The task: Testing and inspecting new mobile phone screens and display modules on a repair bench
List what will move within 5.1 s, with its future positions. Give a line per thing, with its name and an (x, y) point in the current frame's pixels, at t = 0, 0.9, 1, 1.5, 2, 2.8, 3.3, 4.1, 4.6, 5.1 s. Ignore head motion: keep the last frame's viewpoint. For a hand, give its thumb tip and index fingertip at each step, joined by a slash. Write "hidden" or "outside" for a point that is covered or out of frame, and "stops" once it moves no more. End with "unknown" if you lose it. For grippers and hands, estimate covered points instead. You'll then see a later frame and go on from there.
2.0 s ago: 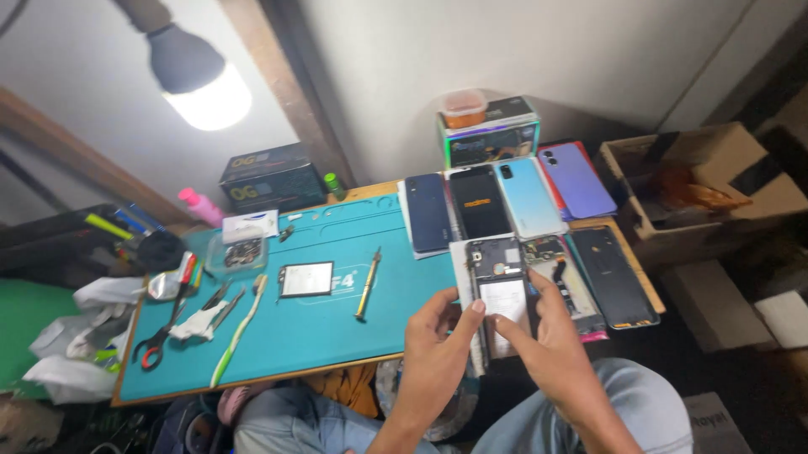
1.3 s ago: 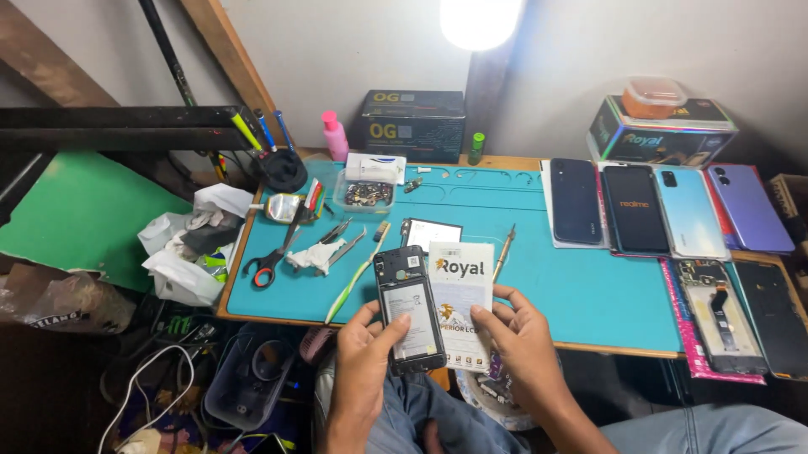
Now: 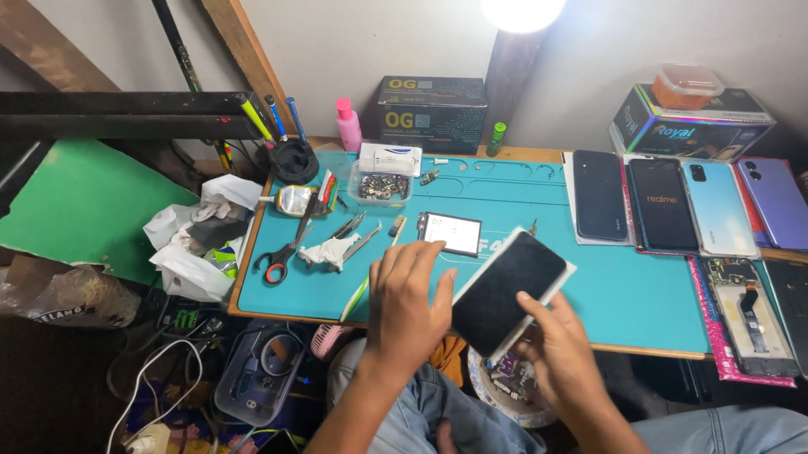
black phone with exposed back: (508, 293) (622, 317) (627, 318) (569, 305) (546, 314) (536, 306) (524, 309) (471, 290) (442, 268) (431, 268)
white Royal card sleeve: (537, 306) (645, 335) (652, 337) (594, 320) (568, 332) (555, 327) (543, 330) (489, 308) (459, 287) (447, 289)
flat phone battery with white label: (451, 235) (504, 198) (504, 198) (494, 201) stops
charging cable with blue plugs: hidden hidden hidden hidden hidden (266, 335) (299, 346) (286, 349) (334, 321) (365, 319)
green and white toothbrush: (372, 267) (372, 267) (372, 267) (372, 267) (384, 258) (325, 257) stops
left hand: (452, 275)/(446, 245) (496, 183)/(508, 181) (496, 185)/(502, 179) (536, 319)/(550, 329) (377, 284)/(377, 261) (277, 346)/(278, 363) (307, 380)/(309, 369) (269, 356)/(270, 352) (333, 332)/(344, 309) (364, 327)/(368, 319)
right hand: (520, 298)/(518, 275) (645, 322)/(642, 298) (650, 321)/(649, 294) (587, 308)/(581, 284) (563, 313)/(563, 298) (548, 307)/(555, 312) (537, 308)/(549, 320) (481, 293)/(479, 270) (444, 273)/(456, 252) (435, 275)/(443, 253)

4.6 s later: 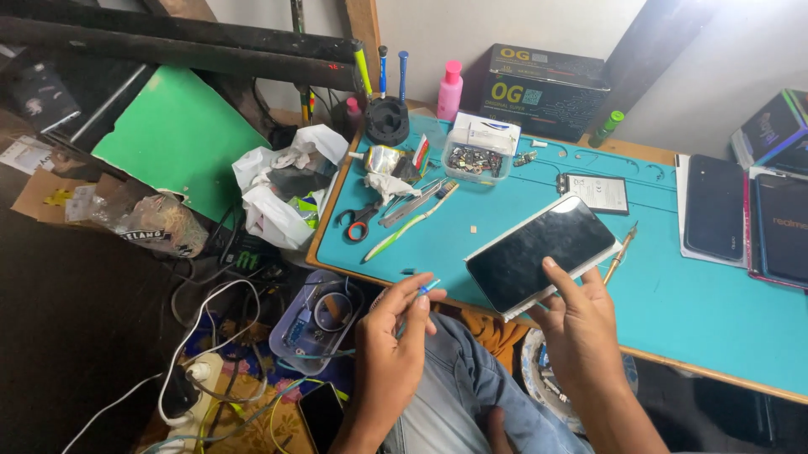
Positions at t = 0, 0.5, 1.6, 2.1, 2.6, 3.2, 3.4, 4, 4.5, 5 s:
black phone with exposed back: (542, 255) (526, 253) (519, 250) (490, 247) (491, 240) (476, 242) (474, 239) (476, 242) (477, 243) (480, 253)
white Royal card sleeve: (558, 277) (540, 277) (537, 271) (514, 258) (511, 254) (500, 252) (497, 250) (495, 257) (495, 260) (497, 271)
charging cable with blue plugs: (425, 289) (459, 296) (449, 295) (442, 293) (437, 292) (430, 292) (428, 289) stops
left hand: (425, 299)/(435, 278) (457, 300)/(460, 293) (447, 296)/(453, 290) (478, 302)/(450, 239) (470, 305)/(440, 244) (459, 298)/(438, 248) (460, 296)/(437, 246) (460, 294)/(445, 247) (466, 298)/(446, 245) (461, 305)/(450, 255)
right hand: (547, 260)/(556, 241) (533, 260)/(539, 240) (522, 260)/(531, 235) (496, 251)/(533, 252) (495, 242)/(503, 224) (492, 247)/(498, 242) (496, 243)/(492, 244) (513, 258)/(531, 218) (515, 251)/(529, 218) (508, 280)/(535, 233)

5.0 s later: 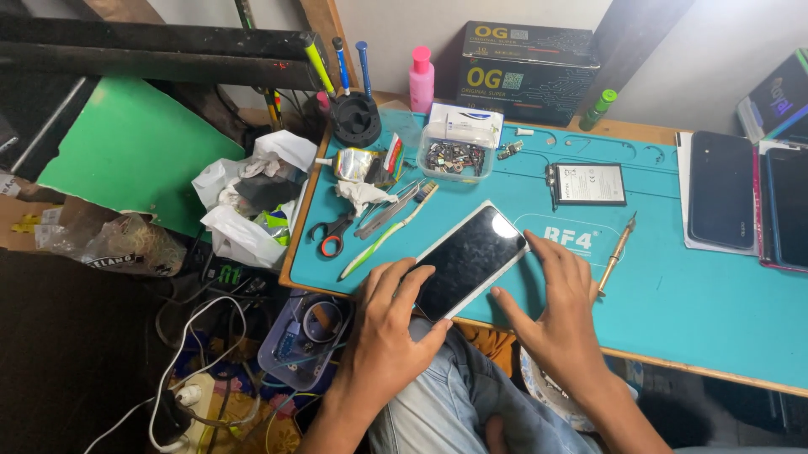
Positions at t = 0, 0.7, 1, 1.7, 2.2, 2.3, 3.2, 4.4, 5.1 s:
black phone with exposed back: (465, 261) (451, 244) (447, 245) (447, 246) (448, 247) (448, 247) (453, 250) (455, 249) (456, 244)
white Royal card sleeve: (485, 280) (472, 263) (468, 267) (468, 267) (470, 269) (470, 269) (477, 270) (476, 263) (476, 260)
left hand: (447, 321)/(431, 268) (442, 305)/(413, 256) (395, 308)/(380, 295) (447, 357)/(431, 390) (443, 357)/(429, 394) (444, 358)/(430, 394) (474, 372)/(456, 405) (447, 305)/(420, 254) (442, 293)/(426, 248)
right hand: (497, 289)/(524, 235) (478, 265)/(510, 212) (481, 268)/(508, 219) (488, 267)/(507, 223) (492, 268)/(509, 226) (494, 268)/(509, 226) (606, 310)/(608, 281) (525, 311)/(544, 249) (485, 290)/(519, 221)

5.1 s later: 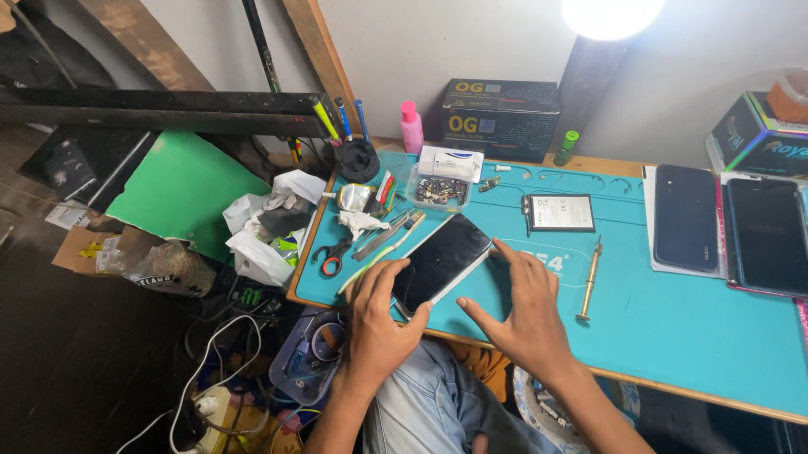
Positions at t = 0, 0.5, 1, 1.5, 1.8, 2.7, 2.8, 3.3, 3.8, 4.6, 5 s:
gold precision screwdriver: (591, 280) (591, 280) (591, 280) (581, 270) (582, 268) (417, 236) (391, 239) stops
realme phone with red wallpaper: (769, 235) (769, 235) (769, 235) (744, 225) (746, 222) (619, 274) (607, 274) (616, 276) (629, 290) (624, 286) (617, 285)
left hand: (425, 305)/(409, 264) (450, 308)/(432, 283) (605, 308)/(591, 275) (569, 291)/(577, 270) (570, 290)/(577, 274) (416, 256)/(421, 250) (377, 253)/(383, 246) (397, 258)/(397, 253) (635, 301)/(619, 253) (674, 328)/(634, 256) (654, 311)/(617, 252)
right hand: (461, 301)/(492, 241) (488, 306)/(499, 261) (756, 294)/(787, 263) (732, 249)/outside (721, 248)/outside (682, 286)/(661, 247) (664, 284)/(650, 247) (663, 282)/(636, 251) (656, 320)/(665, 266) (699, 297)/(671, 262) (706, 298)/(671, 265)

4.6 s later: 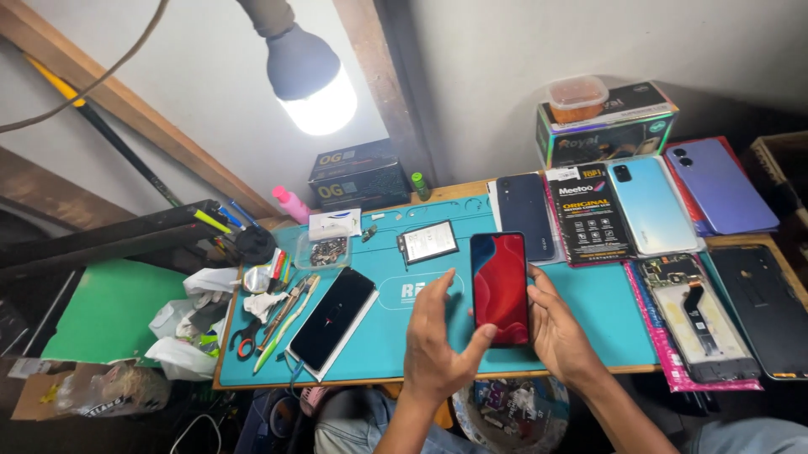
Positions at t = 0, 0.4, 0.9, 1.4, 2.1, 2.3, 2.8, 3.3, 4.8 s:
left hand: (491, 324)/(452, 271) (479, 314)/(449, 269) (468, 308)/(465, 294) (464, 306)/(466, 295) (451, 303)/(444, 280) (453, 303)/(447, 284) stops
right hand: (530, 287)/(516, 260) (535, 287)/(518, 263) (535, 287)/(515, 263) (536, 289)/(520, 264) (539, 288)/(521, 262) (538, 287)/(520, 262) (526, 300)/(521, 263) (503, 311)/(514, 263) (515, 311)/(521, 261)

